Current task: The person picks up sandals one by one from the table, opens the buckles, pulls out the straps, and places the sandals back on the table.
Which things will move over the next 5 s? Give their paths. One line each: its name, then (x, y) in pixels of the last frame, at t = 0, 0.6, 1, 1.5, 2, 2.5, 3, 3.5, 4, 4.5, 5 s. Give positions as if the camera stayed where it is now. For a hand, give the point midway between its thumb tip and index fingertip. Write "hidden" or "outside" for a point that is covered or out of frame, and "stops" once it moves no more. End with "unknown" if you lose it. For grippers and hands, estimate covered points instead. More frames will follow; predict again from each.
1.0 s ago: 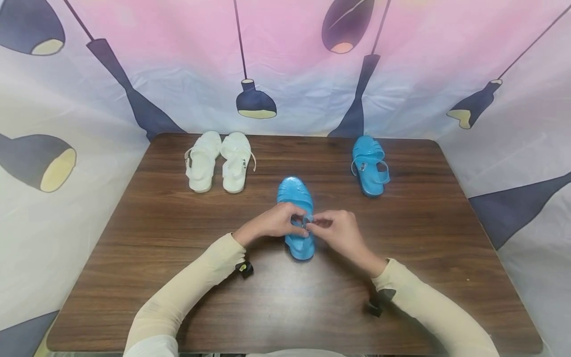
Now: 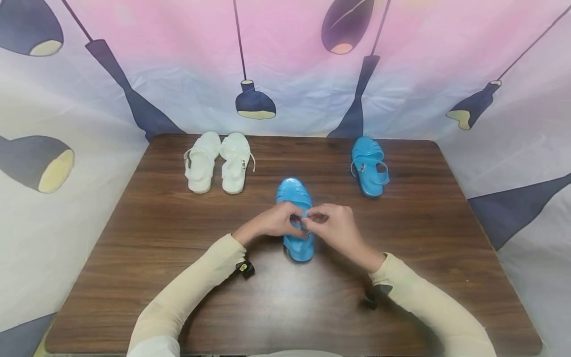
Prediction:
left hand: (300, 235) (302, 230) (298, 220) (296, 220) (295, 226) (290, 220) (296, 224) (282, 214) (298, 227) (290, 226) (298, 226)
right hand: (298, 218) (323, 245) (314, 232) (295, 228) stops

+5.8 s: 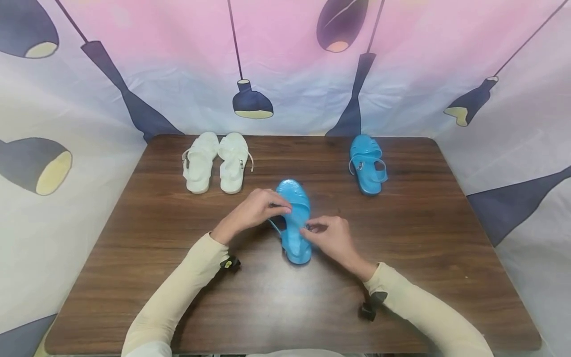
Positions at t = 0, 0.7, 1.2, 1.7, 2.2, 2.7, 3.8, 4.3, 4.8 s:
blue sandal: (294, 221) (294, 221) (295, 221) (294, 221) (294, 221) (294, 221) (301, 213) (320, 195) (352, 172)
left hand: (284, 212) (310, 228) (281, 210) (277, 231) (278, 234) (280, 235) (290, 225) (308, 206) (327, 187)
right hand: (295, 229) (320, 221) (307, 224) (302, 231) (298, 230) (298, 232) (305, 225) (327, 208) (360, 183)

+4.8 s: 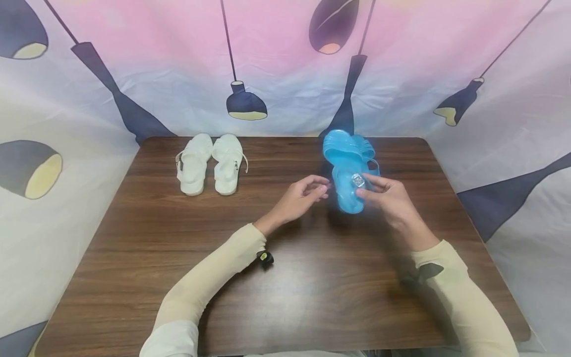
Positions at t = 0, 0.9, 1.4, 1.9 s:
blue sandal: (346, 172) (396, 153) (393, 155) (390, 163)
left hand: (321, 186) (352, 176) stops
right hand: (354, 183) (400, 161) (397, 160) (395, 164)

